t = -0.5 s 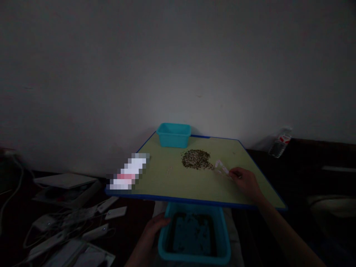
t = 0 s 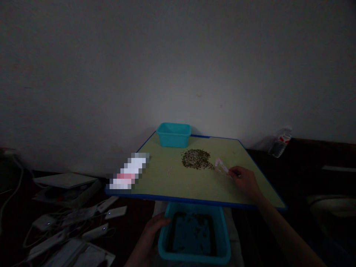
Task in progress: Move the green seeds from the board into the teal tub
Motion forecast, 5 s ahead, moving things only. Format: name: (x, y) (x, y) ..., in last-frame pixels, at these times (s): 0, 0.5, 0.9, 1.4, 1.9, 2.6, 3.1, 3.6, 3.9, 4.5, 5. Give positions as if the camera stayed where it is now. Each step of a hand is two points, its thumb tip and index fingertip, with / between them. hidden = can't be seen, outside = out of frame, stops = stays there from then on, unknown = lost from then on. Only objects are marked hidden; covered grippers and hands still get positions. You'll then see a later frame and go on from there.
clear plastic scraper: (221, 167) (220, 167) (219, 166) (218, 166) (216, 166) (215, 166) (212, 166) (211, 165) (210, 165) (209, 167) (207, 168)
right hand: (232, 172)/(230, 172) (231, 172)/(229, 172) (231, 172)/(228, 172) (230, 172)/(227, 172) (228, 172)/(225, 172) (226, 171)/(223, 171) (224, 172)/(221, 172) (222, 171)/(219, 171) (221, 170)/(218, 170) (221, 172)/(218, 171) (220, 173)/(216, 173)

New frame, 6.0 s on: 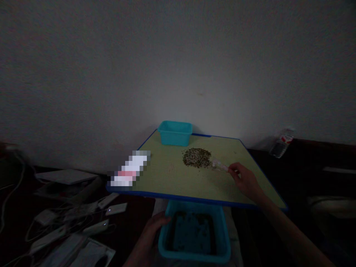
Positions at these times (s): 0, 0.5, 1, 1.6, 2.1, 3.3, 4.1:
clear plastic scraper: (218, 165) (219, 182) (206, 177) (194, 174) (195, 173) (185, 171) (183, 166)
right hand: (232, 171)/(230, 171) (240, 182)/(228, 182) (223, 176)/(214, 177) (210, 171)/(201, 173) (210, 171)/(202, 172) (198, 168)/(191, 169) (195, 164)/(189, 164)

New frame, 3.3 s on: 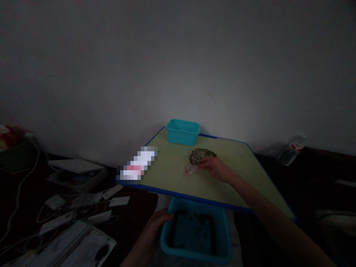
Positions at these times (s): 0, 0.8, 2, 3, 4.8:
clear plastic scraper: (191, 170) (190, 166) (219, 160) (228, 164) (226, 167)
teal tub holding green seeds: (196, 231) (195, 230) (203, 233) hidden hidden
left hand: (175, 214)/(180, 210) (173, 214)/(178, 212) (183, 215)/(187, 212) unknown
right hand: (204, 168)/(197, 169) (202, 164)/(196, 164) (229, 164)/(225, 164) (239, 170)/(236, 168) (237, 172)/(233, 171)

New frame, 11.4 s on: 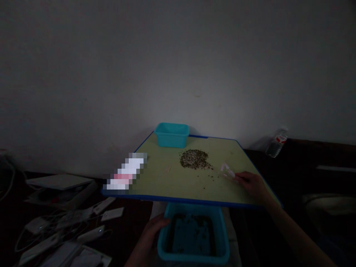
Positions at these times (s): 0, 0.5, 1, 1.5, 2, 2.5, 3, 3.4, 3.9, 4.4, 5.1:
clear plastic scraper: (227, 171) (210, 177) (202, 189) (205, 170) (193, 190) (215, 164) (219, 153) (210, 150) (206, 154) (203, 154) (199, 157)
right hand: (238, 177)/(234, 176) (223, 183)/(219, 183) (216, 193)/(212, 196) (216, 176)/(213, 175) (207, 194)/(203, 198) (225, 171)/(223, 171) (224, 158)/(223, 158) (215, 154)/(215, 153) (213, 157)/(211, 157) (210, 158)/(208, 157) (208, 162)/(206, 162)

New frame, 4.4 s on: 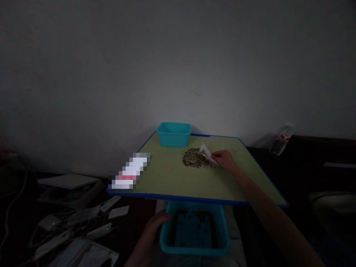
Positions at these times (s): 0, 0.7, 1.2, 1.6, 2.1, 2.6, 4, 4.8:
clear plastic scraper: (205, 153) (202, 156) (201, 158) (200, 160) (201, 161) (201, 162) (210, 163) (204, 169)
right hand: (212, 157)/(210, 156) (211, 160)/(208, 160) (210, 162)/(208, 162) (209, 164)/(208, 163) (210, 165)/(208, 164) (210, 165)/(209, 164) (220, 168)/(218, 168) (215, 174)/(212, 174)

